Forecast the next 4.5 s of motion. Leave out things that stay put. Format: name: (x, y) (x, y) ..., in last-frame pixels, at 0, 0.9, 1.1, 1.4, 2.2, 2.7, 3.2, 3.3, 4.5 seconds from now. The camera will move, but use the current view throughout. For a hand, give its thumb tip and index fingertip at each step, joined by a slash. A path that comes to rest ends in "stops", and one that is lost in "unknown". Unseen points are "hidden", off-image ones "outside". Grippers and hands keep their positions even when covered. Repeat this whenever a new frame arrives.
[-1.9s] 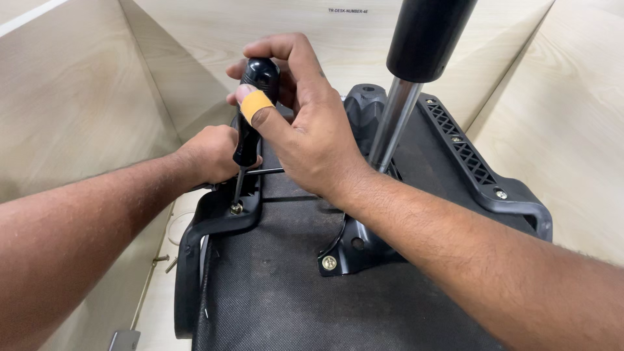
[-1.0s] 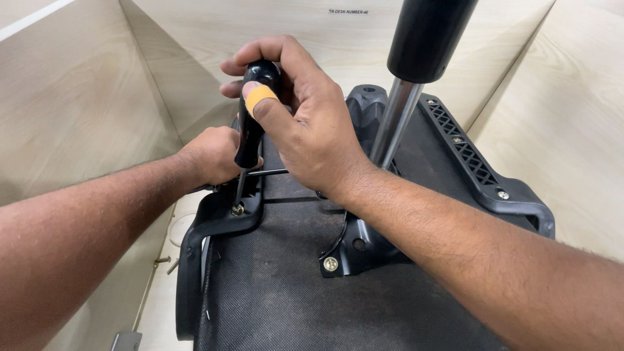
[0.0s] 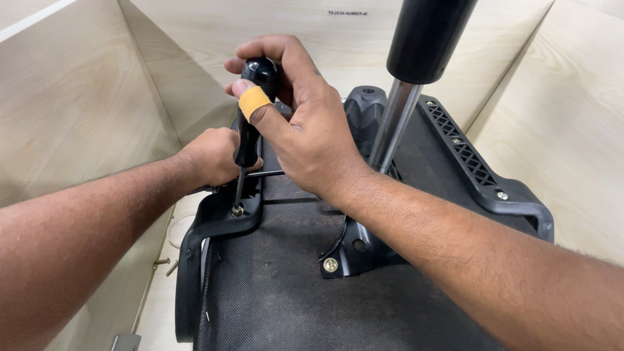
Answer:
left hand: (257, 167)/(244, 163) (258, 166)/(245, 158) (258, 166)/(245, 163) (257, 166)/(245, 161) (260, 166)/(251, 152) (258, 167)/(248, 155) stops
right hand: (239, 94)/(244, 64) (244, 93)/(237, 60) (236, 99)/(232, 62) (235, 100)/(233, 61) (234, 101)/(229, 64) (226, 103)/(223, 60) (235, 96)/(238, 65) (235, 98)/(236, 62) (232, 93)/(233, 62)

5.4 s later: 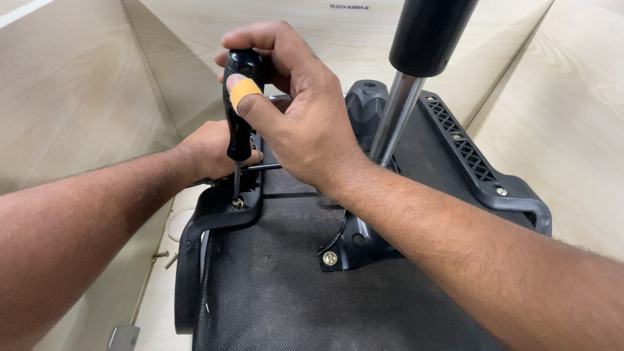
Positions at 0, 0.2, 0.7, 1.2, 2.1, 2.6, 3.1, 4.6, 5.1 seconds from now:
right hand: (230, 88)/(233, 55) (221, 93)/(232, 54) (238, 80)/(231, 53) (227, 81)/(228, 54) (227, 81)/(237, 54) (247, 88)/(248, 50) (229, 94)/(241, 56) (245, 78)/(251, 40) (228, 83)/(240, 58)

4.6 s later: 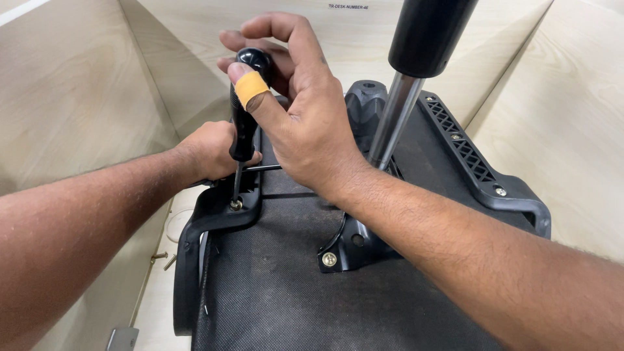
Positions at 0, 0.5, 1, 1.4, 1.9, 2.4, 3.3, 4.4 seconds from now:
right hand: (243, 78)/(250, 40) (227, 83)/(239, 58) (226, 90)/(231, 60) (233, 81)/(228, 53) (230, 85)/(233, 56) (255, 87)/(250, 44) (238, 83)/(241, 57) (227, 94)/(238, 64)

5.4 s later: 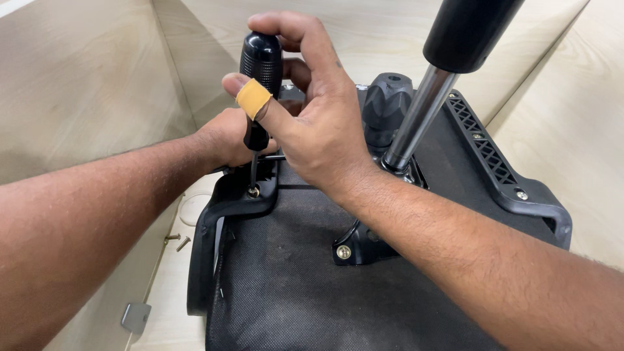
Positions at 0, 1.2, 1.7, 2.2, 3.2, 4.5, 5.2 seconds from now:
black-handled screwdriver: (258, 115) (268, 117) stops
left hand: (276, 144)/(273, 135) (273, 152)/(262, 145) (273, 150)/(260, 143) (275, 151)/(262, 152) (273, 152)/(262, 147) (265, 156)/(266, 151) (263, 156)/(270, 149)
right hand: (239, 94)/(261, 32) (270, 81)/(268, 29) (261, 75)/(272, 34) (270, 76)/(281, 33) (248, 73)/(262, 38) (275, 76)/(281, 40) (277, 70)/(290, 23)

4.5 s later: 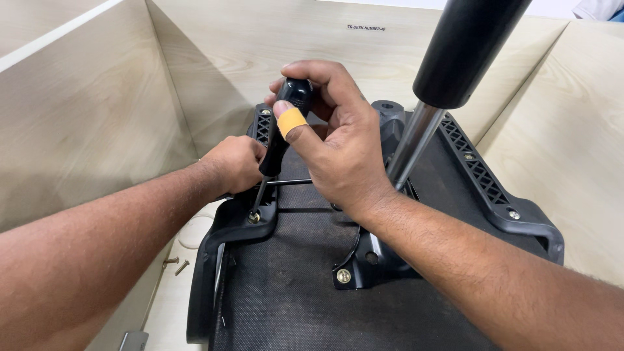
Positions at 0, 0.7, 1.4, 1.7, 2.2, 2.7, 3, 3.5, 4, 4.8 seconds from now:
black-handled screwdriver: (277, 147) (273, 147) (274, 146) (275, 147) (275, 144) (280, 141) (296, 140) (299, 139) (293, 144) (289, 148)
left hand: (266, 178)/(267, 173) (264, 178)/(270, 172) (262, 178)/(270, 170) (268, 175)/(271, 172) (266, 174)/(268, 171) (270, 149)/(258, 163) (203, 138)/(214, 154) (253, 237)/(237, 210) (261, 248)/(239, 205) (256, 223)/(240, 204)
right hand: (281, 111)/(286, 79) (282, 106)/(294, 63) (283, 105)/(276, 71) (275, 109)/(278, 77) (275, 105)/(284, 68) (283, 102)/(289, 53) (318, 104)/(317, 58) (319, 101)/(318, 63) (319, 110)/(308, 67) (292, 118)/(302, 82)

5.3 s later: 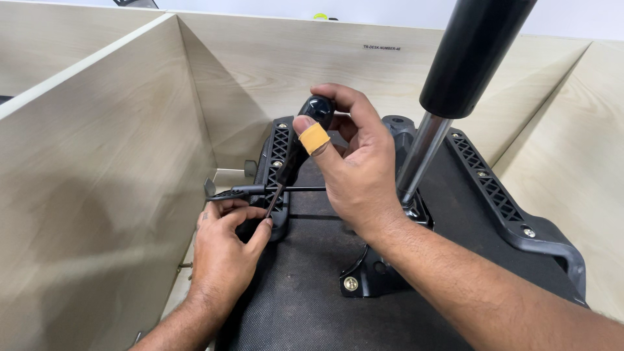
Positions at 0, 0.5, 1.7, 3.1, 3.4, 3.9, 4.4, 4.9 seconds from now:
right hand: (302, 129)/(312, 96) (291, 129)/(304, 91) (303, 108)/(311, 77) (300, 129)/(303, 87) (282, 127)/(291, 91) (303, 121)/(295, 85) (287, 125)/(291, 92) (286, 130)/(294, 94)

